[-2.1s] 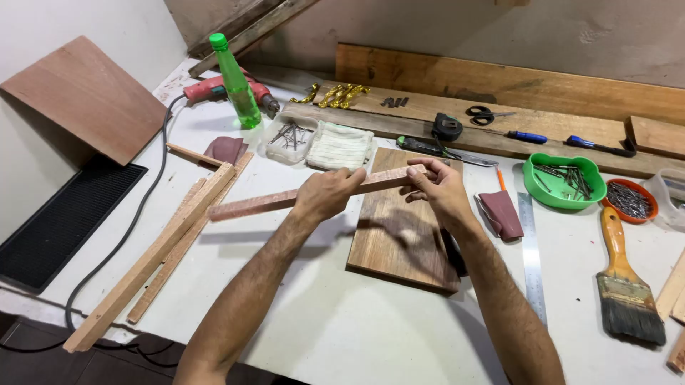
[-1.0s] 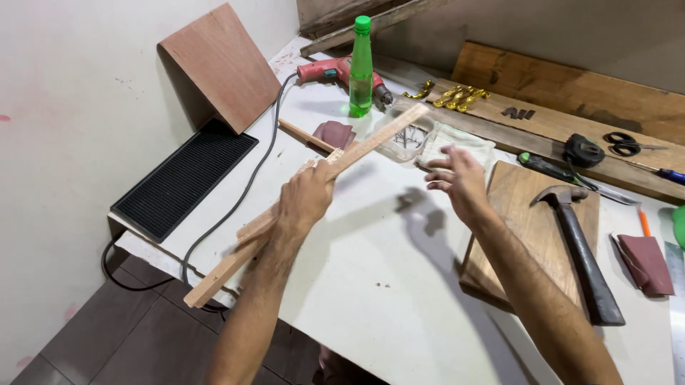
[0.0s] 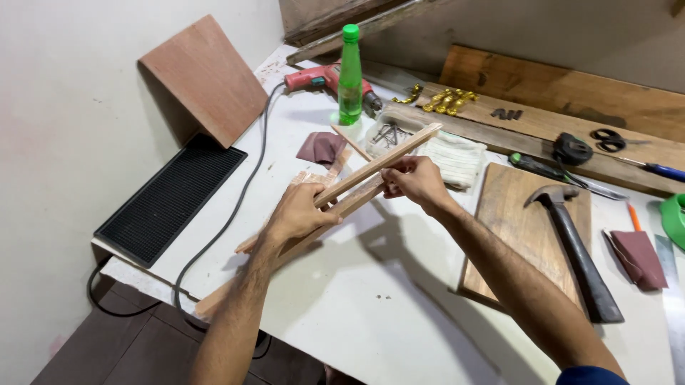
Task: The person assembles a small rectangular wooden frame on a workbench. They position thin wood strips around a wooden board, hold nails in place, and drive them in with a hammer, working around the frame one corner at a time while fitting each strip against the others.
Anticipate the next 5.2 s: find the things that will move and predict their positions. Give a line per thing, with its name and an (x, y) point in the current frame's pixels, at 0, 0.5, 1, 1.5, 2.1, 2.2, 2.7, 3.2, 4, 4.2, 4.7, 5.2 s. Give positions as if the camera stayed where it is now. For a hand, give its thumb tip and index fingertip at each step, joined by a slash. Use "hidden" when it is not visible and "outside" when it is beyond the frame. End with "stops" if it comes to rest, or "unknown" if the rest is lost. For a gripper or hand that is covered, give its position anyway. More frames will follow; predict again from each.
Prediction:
long wooden strip: (345, 185) (451, 224) (448, 191) (439, 179) (439, 178) (437, 181) (444, 189) (444, 191) (439, 187) (450, 182) (464, 176) (446, 190)
L-shaped wooden frame piece: (303, 242) (388, 242) (434, 259) (436, 258) (446, 261) (446, 261) (446, 261) (446, 261) (419, 271) (419, 269) (407, 263) (407, 263)
claw hammer: (574, 244) (574, 244) (574, 244) (574, 244) (574, 244) (580, 244) (621, 259) (624, 259) (637, 260) stops
left hand: (338, 221)/(330, 203) (427, 257)/(432, 236) (444, 197)/(446, 192) (437, 182)/(446, 175) (542, 203)/(538, 191) (539, 208)/(537, 195) (542, 223)/(550, 211) (526, 229)/(548, 216) (504, 210)/(507, 196) (501, 197)/(513, 195) (514, 192)/(533, 194) (521, 199)/(533, 196)
right hand: (386, 170)/(385, 174) (506, 238)/(495, 231) (541, 276)/(543, 253) (533, 246)/(546, 230) (573, 240)/(593, 233) (580, 240)/(595, 233) (618, 248)/(633, 249) (614, 252)/(635, 250) (548, 238)/(555, 220) (553, 237)/(567, 216) (582, 229)/(557, 222) (577, 227)/(562, 224)

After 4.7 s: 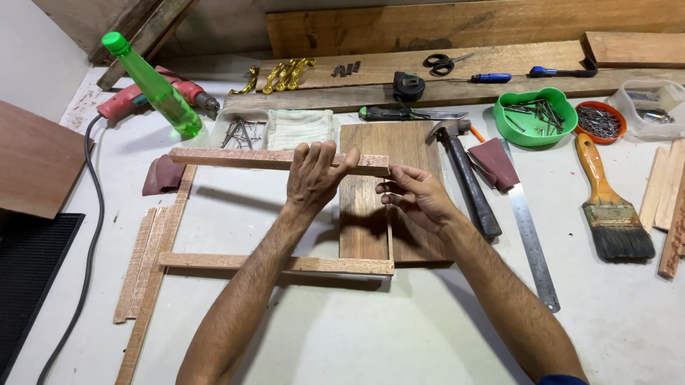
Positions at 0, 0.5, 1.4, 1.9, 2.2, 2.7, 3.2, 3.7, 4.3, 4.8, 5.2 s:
long wooden strip: (279, 159) (275, 178) (328, 156) (295, 171) (289, 164) (285, 170) (287, 171) (293, 171) (297, 175) stops
left hand: (336, 155)/(352, 151) (347, 159)/(356, 152) (333, 168)/(313, 144) (291, 176)/(289, 166) (286, 170)/(285, 160) (367, 181)/(367, 146) (381, 173)/(380, 161) (386, 170)/(384, 158) (389, 173)/(386, 160) (388, 174)/(384, 162) (392, 169)/(391, 164)
right hand: (398, 169)/(382, 169) (402, 166)/(393, 166) (426, 126)/(420, 123) (392, 165)/(388, 157) (392, 155)/(389, 161) (385, 159)/(384, 163) (383, 189)/(389, 192) (387, 191)/(394, 192) (387, 189)/(391, 193) (387, 186)/(395, 171) (388, 189)/(391, 169)

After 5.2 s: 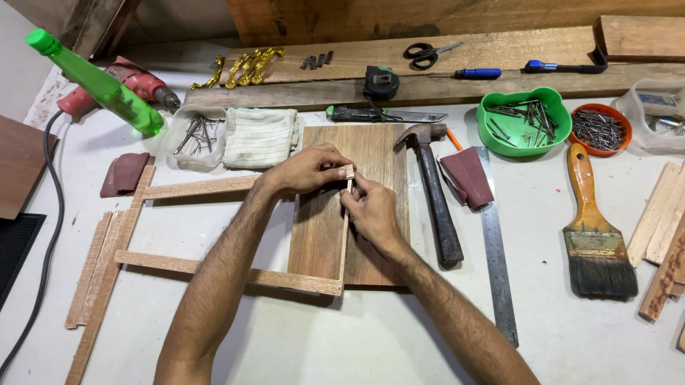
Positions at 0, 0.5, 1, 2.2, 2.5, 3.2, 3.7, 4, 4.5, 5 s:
long wooden strip: (248, 183) (250, 181) (244, 180) (196, 173) (199, 192) (233, 182) (242, 178) (238, 176) (236, 178) (247, 193)
L-shaped wooden frame piece: (230, 272) (232, 276) (217, 279) (233, 245) (229, 241) (233, 240) (251, 212) (252, 198) (243, 205) (245, 199)
left hand: (348, 173)/(352, 165) (347, 173)/(353, 166) (344, 163)/(353, 149) (301, 167)/(304, 136) (280, 151)/(289, 119) (317, 180)/(319, 157) (318, 177)/(321, 151) (320, 174)/(322, 149) (323, 176)/(325, 157) (365, 141)/(365, 132)
right hand: (344, 193)/(350, 171) (345, 192)/(349, 184) (343, 179)/(351, 155) (312, 180)/(319, 143) (312, 180)/(325, 136) (350, 238)/(331, 195) (349, 264)/(342, 240) (354, 187)/(349, 185) (343, 184)/(353, 178) (376, 148)/(385, 150)

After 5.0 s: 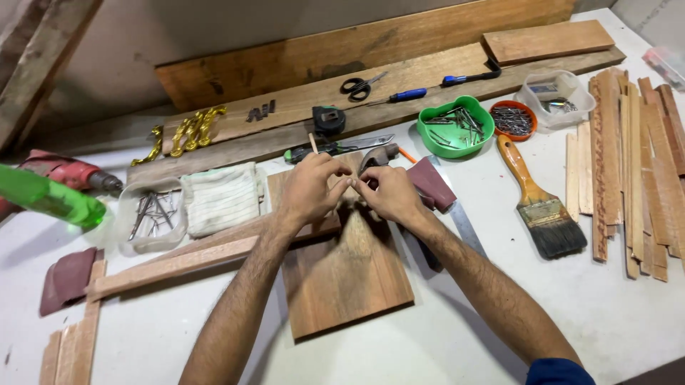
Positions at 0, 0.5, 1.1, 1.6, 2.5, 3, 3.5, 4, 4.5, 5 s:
long wooden strip: (219, 246) (219, 246) (219, 246) (219, 246) (233, 239) (230, 230) (221, 214) (217, 230) (216, 217) (202, 201)
L-shaped wooden frame piece: (219, 257) (219, 257) (219, 257) (219, 257) (219, 257) (241, 252) (253, 262) (263, 264) stops
claw hammer: (407, 212) (407, 212) (407, 212) (407, 212) (382, 195) (343, 180) (338, 175) (337, 175) (325, 154) (337, 161)
small metal nail: hidden hidden (513, 111) (457, 119) hidden hidden (257, 140) (254, 152) (251, 138) (236, 112)
left hand: (347, 179)/(344, 171) (477, 130)/(477, 123) (505, 118)/(503, 111) (453, 120)/(451, 115) (285, 193)/(284, 193) (274, 169)/(273, 169) (257, 144)/(258, 149) (255, 152)/(254, 155) (255, 135)/(256, 142) (239, 112)/(240, 114)
right hand: (355, 183)/(361, 182) (498, 112)/(501, 112) (523, 116)/(516, 110) (461, 124)/(461, 120) (351, 147)/(360, 150) (305, 149)/(312, 138) (305, 153)/(303, 139) (301, 153)/(300, 132) (291, 141)/(292, 124) (305, 161)/(307, 152)

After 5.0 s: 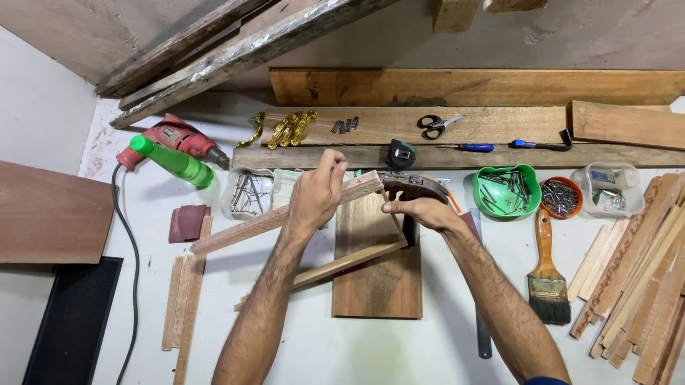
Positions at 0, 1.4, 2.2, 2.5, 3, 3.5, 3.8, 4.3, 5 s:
long wooden strip: (287, 214) (284, 235) (264, 236) (264, 243) (265, 253) (267, 260) (265, 259) (269, 262) (289, 264)
L-shaped wooden frame piece: (324, 271) (296, 260) (292, 248) (305, 256) (297, 257) (295, 255) (294, 257) (293, 261) (324, 247)
claw hammer: (410, 209) (411, 220) (396, 225) (393, 230) (396, 231) (393, 223) (393, 227) (403, 229) (404, 236)
small metal nail: (339, 163) hidden hidden hidden hidden hidden hidden hidden (364, 209)
left hand: (343, 165)/(341, 163) (357, 188)/(353, 186) (337, 187)/(334, 184) (338, 190)/(334, 188) (340, 199)/(335, 197) (338, 200)/(334, 198) (339, 200)/(335, 197) (345, 201)/(342, 198) (361, 210)/(360, 204)
right hand: (384, 210)/(385, 195) (390, 195)/(376, 188) (375, 194)/(367, 186) (373, 199)/(366, 197) (376, 207)/(366, 203) (373, 214)/(367, 200) (373, 218)/(366, 202) (380, 220)/(376, 207) (377, 225)/(376, 210)

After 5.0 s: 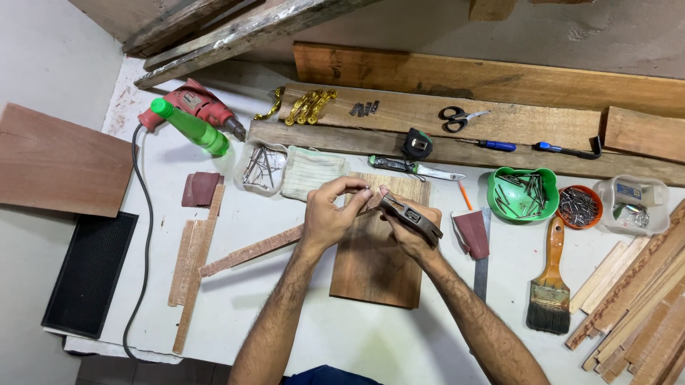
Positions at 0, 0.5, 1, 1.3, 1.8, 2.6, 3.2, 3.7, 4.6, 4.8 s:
long wooden strip: (291, 234) (289, 238) (298, 247) (302, 256) (306, 255) (305, 258) (304, 258) (303, 255) (277, 256) (298, 226)
L-shaped wooden frame piece: (326, 223) (348, 217) (320, 245) (318, 257) (317, 258) (324, 252) (324, 250) (322, 250) (273, 244) (272, 245)
claw hammer: (408, 221) (405, 218) (410, 216) (411, 216) (413, 219) (470, 220) (463, 222) (462, 226) (417, 210) (416, 210)
small metal nail: (369, 189) (379, 190) (392, 184) (395, 183) (395, 185) (398, 186) (399, 189) (397, 190) (380, 193) (375, 191)
left hand: (366, 191)/(366, 184) (375, 195)/(377, 183) (387, 187)/(391, 180) (391, 186)/(391, 178) (390, 184)/(392, 178) (394, 187)/(395, 182) (393, 192)/(395, 183) (390, 191)/(395, 183) (379, 197)/(373, 197) (374, 194)/(369, 198)
right hand: (382, 207)/(383, 192) (384, 202)/(383, 190) (395, 193)/(391, 185) (399, 194)/(392, 184) (400, 192)/(391, 186) (424, 191)/(426, 170) (419, 200)/(420, 184) (416, 199)/(414, 185) (385, 192)/(386, 184) (387, 188)/(395, 186)

